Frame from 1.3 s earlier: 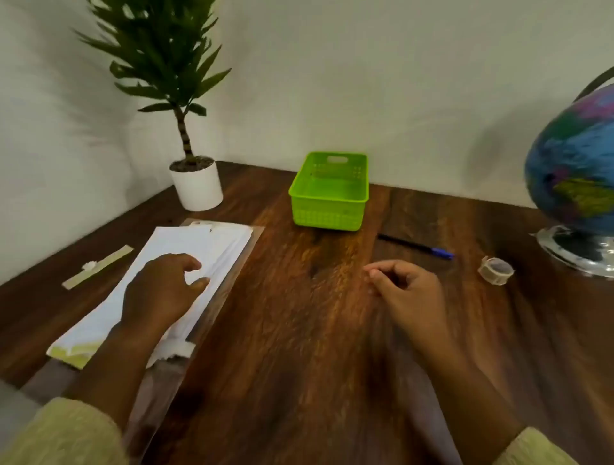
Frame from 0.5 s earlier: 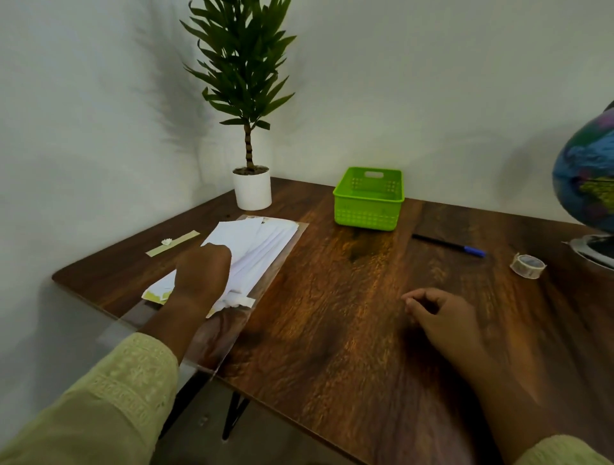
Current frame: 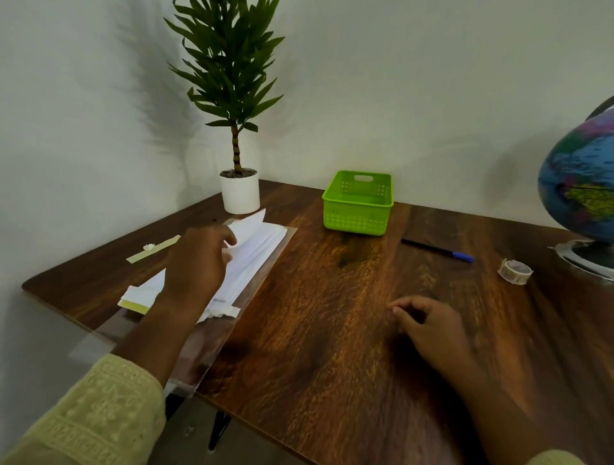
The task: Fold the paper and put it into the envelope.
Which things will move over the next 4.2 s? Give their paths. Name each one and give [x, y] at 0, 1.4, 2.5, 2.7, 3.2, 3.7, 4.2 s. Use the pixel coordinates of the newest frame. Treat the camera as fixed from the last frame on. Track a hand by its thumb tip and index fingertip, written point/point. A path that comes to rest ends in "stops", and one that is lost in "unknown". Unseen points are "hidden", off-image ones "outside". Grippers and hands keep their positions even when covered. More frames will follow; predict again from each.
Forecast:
white envelope: [213, 251] [392, 306] [386, 321] stops
printed paper sheet: hidden outside outside outside [562, 365] [510, 367] [487, 341]
left hand: [232, 248]/[229, 235] [399, 342]/[385, 297] [418, 371]/[418, 327] [416, 371]/[417, 325] [413, 369]/[410, 324] [391, 344]/[379, 305] [447, 410]/[450, 380]
right hand: [391, 309]/[385, 307] [406, 326]/[421, 310] outside outside [461, 323]/[467, 312] [510, 381]/[514, 336] [470, 336]/[475, 315]

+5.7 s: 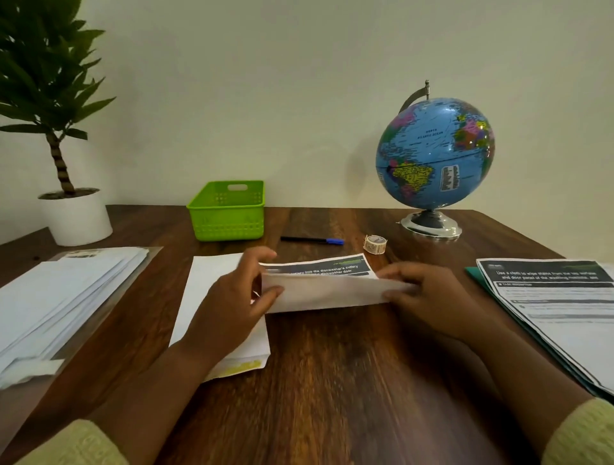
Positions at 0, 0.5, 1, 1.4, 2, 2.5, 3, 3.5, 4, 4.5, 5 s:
white envelope: [213, 305] [213, 305] [213, 305] [213, 305] [213, 305] [222, 322] [218, 311] [197, 297] [204, 296] [223, 293] [257, 292]
printed paper sheet: [326, 288] [330, 298] [333, 297] [333, 311] [332, 296] [326, 274] [353, 251] [357, 285] [348, 299] [332, 308] [334, 312]
left hand: [284, 286]/[277, 253] [284, 313]/[294, 291] [292, 283]/[287, 283] [290, 316]/[289, 288] [287, 285]/[285, 285] [243, 353]/[261, 317] [303, 338]/[291, 303] [283, 308]/[255, 289] [279, 297]/[261, 275] [289, 305]/[275, 296] [311, 317]/[302, 320]
right hand: [385, 291]/[373, 272] [381, 306]/[371, 296] [386, 302]/[371, 282] [375, 311]/[373, 278] [379, 306]/[370, 301] [384, 278]/[379, 261] [408, 268]/[408, 256] [411, 280]/[408, 272] [405, 290]/[400, 291] [372, 300]/[369, 290] [343, 301]/[352, 281]

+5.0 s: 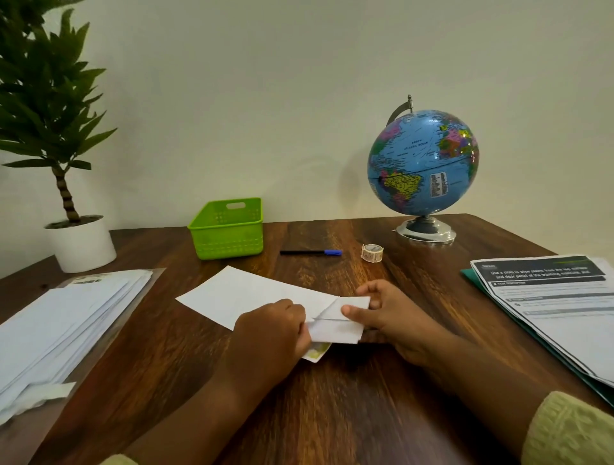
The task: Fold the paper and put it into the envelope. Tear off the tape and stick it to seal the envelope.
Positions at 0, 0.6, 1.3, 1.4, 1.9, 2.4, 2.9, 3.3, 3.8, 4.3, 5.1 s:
white envelope: [257, 304] [274, 311] [292, 314] [291, 314] [291, 312] [295, 306] [297, 303] [293, 302] [286, 303] [285, 280] [273, 337]
left hand: [313, 327]/[303, 331] [331, 336]/[323, 333] [334, 352]/[325, 337] [340, 374]/[326, 342] [321, 344]/[338, 318] [330, 352]/[317, 343] [310, 354]/[292, 356] [314, 357]/[294, 356] [327, 342]/[312, 339] [320, 262]/[306, 222] [331, 336]/[342, 311]
right hand: [342, 310]/[350, 289] [323, 345]/[328, 314] [334, 355]/[322, 340] [336, 373]/[322, 341] [337, 341]/[322, 329] [331, 352]/[322, 331] [324, 345]/[322, 334] [324, 343]/[322, 335] [325, 342]/[318, 334] [343, 282]/[341, 256] [370, 263]/[376, 249]

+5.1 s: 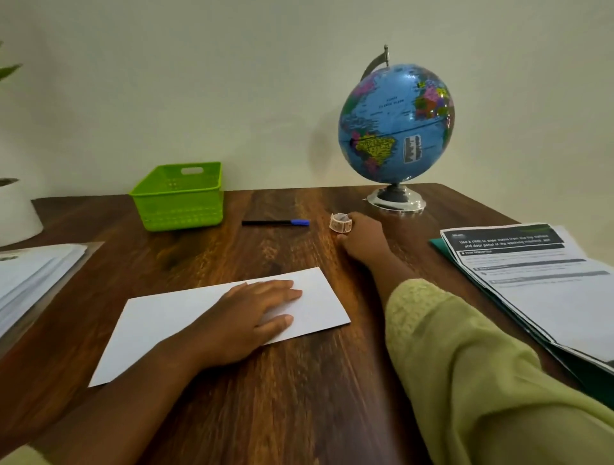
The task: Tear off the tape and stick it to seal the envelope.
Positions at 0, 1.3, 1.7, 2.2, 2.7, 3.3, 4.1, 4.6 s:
patterned tape roll: [341, 222] [276, 266] [277, 271] [278, 271] [275, 269] [272, 268] [272, 273] [311, 232]
left hand: [293, 314]/[306, 286] [266, 270]/[267, 250] [258, 270]/[260, 267] [263, 272]/[262, 263] [261, 265]/[257, 260] [248, 249]/[251, 253] [231, 244]/[237, 249] [243, 247]/[247, 250]
right hand: [338, 233]/[345, 218] [279, 288]/[278, 274] [285, 286]/[277, 273] [284, 286]/[276, 275] [282, 283]/[275, 269] [283, 280]/[274, 270] [286, 286]/[277, 273] [314, 234]/[311, 223]

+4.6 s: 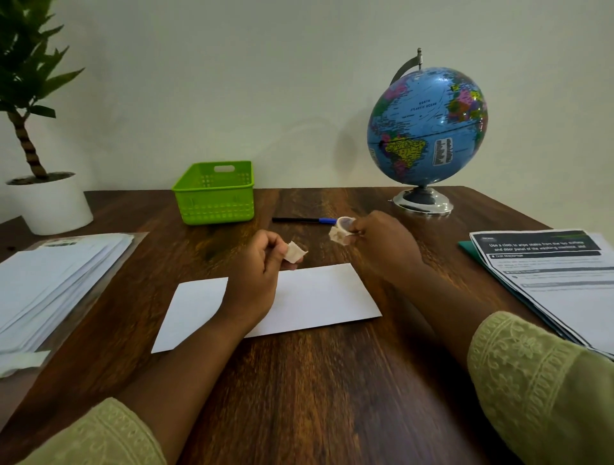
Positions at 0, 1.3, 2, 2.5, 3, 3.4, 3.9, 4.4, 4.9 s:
white envelope: [271, 304] [271, 304] [271, 304] [271, 304] [260, 306] [243, 306] stops
patterned tape roll: [343, 230] [360, 227] stops
stamp-like piece of tape: [295, 252] [308, 267] [324, 279] [328, 291] [350, 258] [332, 285] [330, 290] [329, 292] [334, 290]
left hand: [283, 241]/[287, 244] [302, 257]/[304, 263] [315, 272]/[315, 270] [327, 282]/[321, 281] [314, 300]/[317, 280] [318, 292]/[333, 268] [315, 293]/[328, 279] [319, 294]/[331, 286] [318, 295]/[336, 280]
right hand: [346, 232]/[342, 221] [358, 231]/[369, 228] [328, 273]/[325, 276] [330, 294]/[324, 295] [349, 259]/[350, 264] [328, 283]/[336, 288] [324, 288]/[335, 290] [321, 287]/[349, 291] [335, 274]/[342, 278]

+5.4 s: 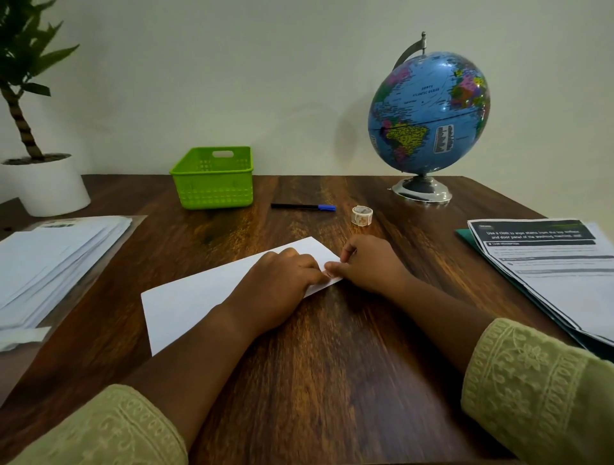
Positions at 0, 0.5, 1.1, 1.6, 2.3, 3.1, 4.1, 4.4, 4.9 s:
white envelope: [241, 289] [251, 288] [271, 240] [277, 222] [232, 186] [273, 198] [196, 172] [206, 166] [219, 168]
stamp-like piece of tape: [329, 274] [330, 271] [264, 174] [270, 173] hidden hidden hidden hidden hidden
left hand: [318, 278]/[333, 268] [275, 280]/[238, 249] [231, 219]/[238, 227] [295, 242]/[272, 197] [157, 192]/[144, 191] [157, 190]/[164, 198] [179, 185]/[183, 185] [192, 173]/[205, 172] [214, 180]/[198, 171]
right hand: [324, 263]/[338, 266] [333, 248]/[344, 251] [336, 215]/[335, 229] [314, 240]/[318, 231] [314, 238]/[312, 239] [338, 227]/[344, 207] [270, 217]/[268, 222] [264, 221]/[263, 224] [258, 225]/[257, 226]

